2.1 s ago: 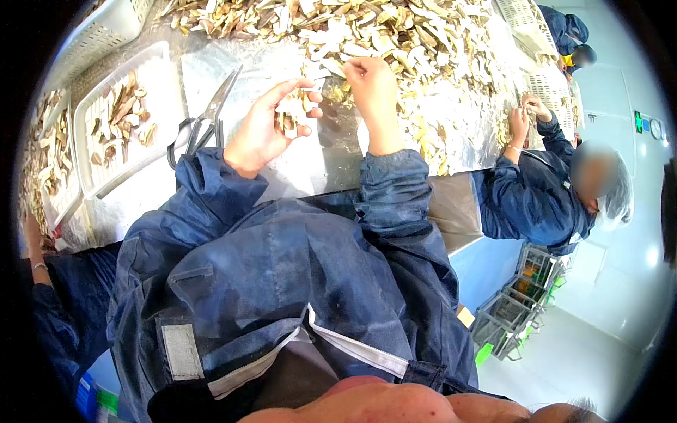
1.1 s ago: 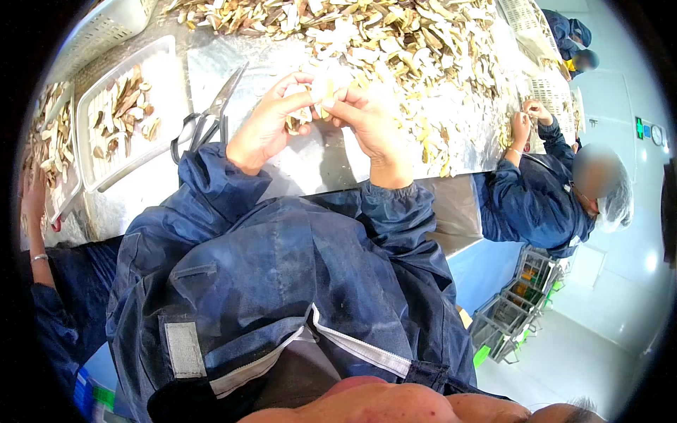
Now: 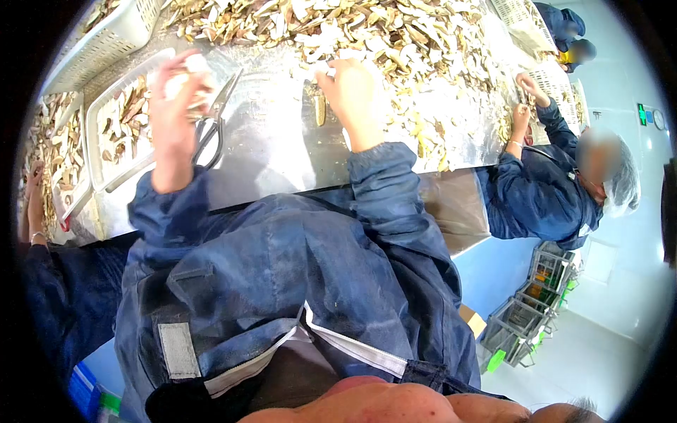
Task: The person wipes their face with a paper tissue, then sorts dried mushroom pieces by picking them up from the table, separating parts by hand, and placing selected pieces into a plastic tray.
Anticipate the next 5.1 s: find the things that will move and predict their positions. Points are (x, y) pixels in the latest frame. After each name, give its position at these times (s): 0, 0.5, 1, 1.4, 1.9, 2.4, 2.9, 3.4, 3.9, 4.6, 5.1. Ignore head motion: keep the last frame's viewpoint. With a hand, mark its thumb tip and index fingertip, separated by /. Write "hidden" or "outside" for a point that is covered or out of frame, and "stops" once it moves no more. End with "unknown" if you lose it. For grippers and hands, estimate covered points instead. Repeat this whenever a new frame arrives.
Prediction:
left hand: (199, 74)/(196, 53) (128, 92)/(116, 85) (279, 102)/(292, 107) (317, 85)/(325, 87) (321, 94)/(330, 96) (320, 93)/(330, 93) (328, 104)/(340, 105) (328, 103)/(340, 106) (321, 94)/(339, 109) (328, 99)/(339, 109) (339, 110)/(341, 113)
right hand: (320, 72)/(333, 70) (357, 89)/(362, 84) (319, 119)/(324, 104) (371, 121)/(373, 113) (429, 82)/(448, 71) (385, 96)/(395, 77) (411, 115)/(417, 109) (398, 105)/(403, 102) (404, 124)/(413, 113) (400, 80)/(402, 75) (343, 123)/(341, 128)

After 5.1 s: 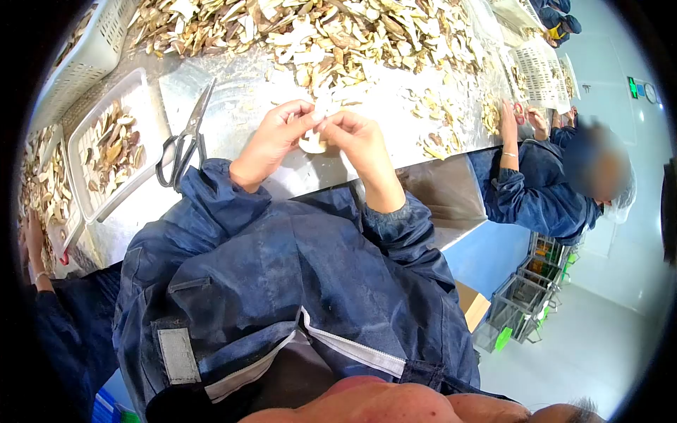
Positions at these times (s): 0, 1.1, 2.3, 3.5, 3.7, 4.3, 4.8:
white dried mushroom slice: (313, 137) (297, 142) (305, 115) (283, 111) (183, 98) hidden hidden
left hand: (317, 114)/(319, 115) (314, 115)/(316, 131) (317, 118)/(321, 117) (296, 116)/(298, 111) (194, 100)/(193, 90) (178, 91)/(171, 68) (315, 120)/(326, 120)
right hand: (323, 126)/(321, 131) (380, 106)/(384, 108) (323, 125)/(329, 121) (370, 110)/(385, 103) (351, 107)/(371, 100) (365, 123)/(376, 118) (366, 98)/(369, 87)

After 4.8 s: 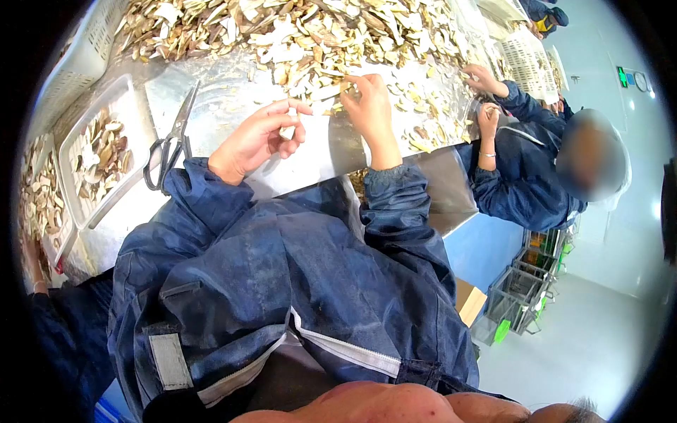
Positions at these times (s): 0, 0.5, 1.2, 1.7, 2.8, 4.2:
bunch of long dried mushroom slices: hidden hidden (273, 120) (275, 117) (258, 114) (269, 121)
left hand: (297, 116)/(308, 116) (278, 95)/(297, 95) (278, 102)/(293, 105) (264, 88)/(290, 89) (264, 94)/(273, 89) (264, 93)/(284, 95)
right hand: (348, 94)/(351, 82) (344, 111)/(342, 109) (338, 103)/(346, 99) (333, 99)/(336, 95) (322, 110)/(326, 99) (324, 110)/(321, 105)

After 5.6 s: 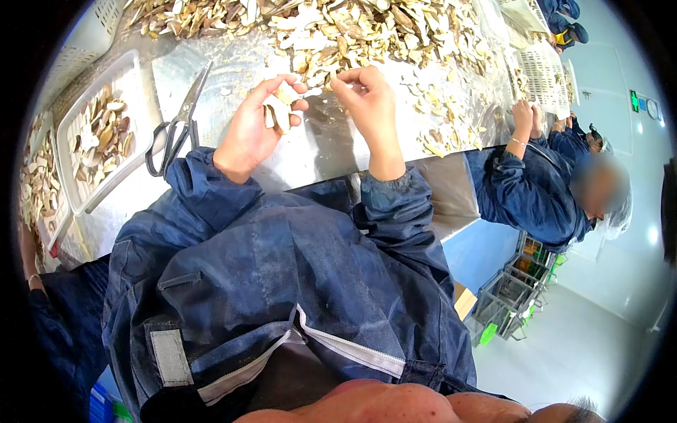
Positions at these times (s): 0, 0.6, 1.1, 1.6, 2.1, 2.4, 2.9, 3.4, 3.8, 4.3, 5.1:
bunch of long dried mushroom slices: (279, 109) (279, 108) (276, 106) (285, 110) (296, 114) (301, 117) (170, 95) (102, 112) hidden hidden hidden
small white dried mushroom piece: hidden hidden hidden (315, 95) (316, 105) (323, 107) hidden hidden hidden hidden hidden
left hand: (273, 77)/(294, 79) (277, 82)/(294, 79) (276, 85)/(289, 77) (304, 94)/(305, 87) (321, 118)/(317, 120) (325, 124)/(319, 125) (191, 87)/(190, 85) (114, 99)/(96, 84) (279, 85)/(298, 94) (286, 93)/(279, 89) (284, 106)/(276, 99)
right hand: (333, 87)/(337, 80) (325, 108)/(338, 104) (320, 97)/(332, 99) (316, 107)/(314, 113) (323, 108)/(322, 114) (326, 111)/(323, 121) (362, 96)/(364, 94) (336, 88)/(344, 89) (337, 92)/(346, 87) (341, 99)/(347, 99) (325, 131)/(328, 125)

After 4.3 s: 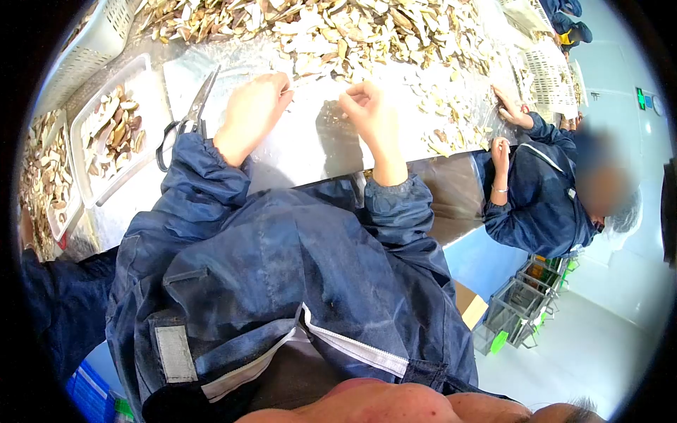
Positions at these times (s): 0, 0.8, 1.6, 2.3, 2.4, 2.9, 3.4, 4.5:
bunch of small dried mushroom pieces: hidden hidden (303, 108) (281, 98) (280, 98) (290, 99) (280, 100) (293, 99)
left hand: (289, 93)/(283, 89) (287, 105)/(280, 99) (305, 88)/(321, 96) (286, 77)/(293, 78) (286, 77)/(293, 77) (285, 75)/(307, 85) (283, 79)/(292, 76) (314, 100)/(315, 100)
right hand: (343, 98)/(349, 98) (328, 130)/(331, 124) (350, 68)/(358, 63) (348, 105)/(351, 97) (336, 109)/(339, 100) (331, 89)/(336, 86) (324, 108)/(335, 102) (322, 107)/(323, 105)

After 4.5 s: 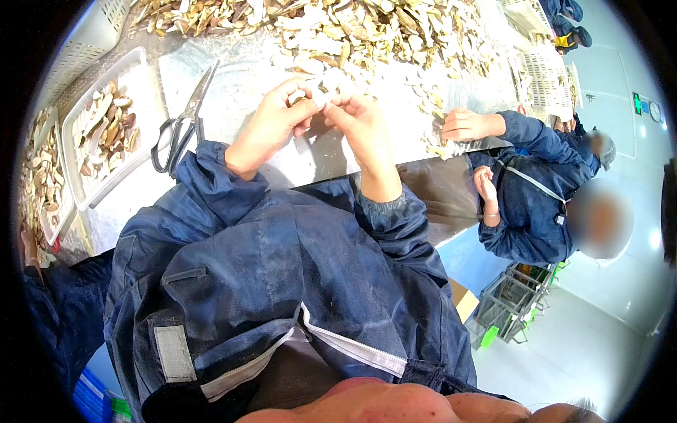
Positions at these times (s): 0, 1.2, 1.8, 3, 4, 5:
bunch of small dried mushroom pieces: (296, 98) (309, 102) (298, 108) (280, 97) (296, 108) (264, 82)
left hand: (319, 100)/(319, 100) (298, 79)/(324, 90) (294, 82)/(316, 90) (267, 71)/(294, 77) (308, 93)/(317, 91) (252, 63)/(270, 55)
right hand: (326, 107)/(327, 105) (354, 93)/(358, 90) (369, 73)/(370, 74) (334, 73)/(332, 77) (319, 101)/(319, 99) (332, 73)/(335, 68)

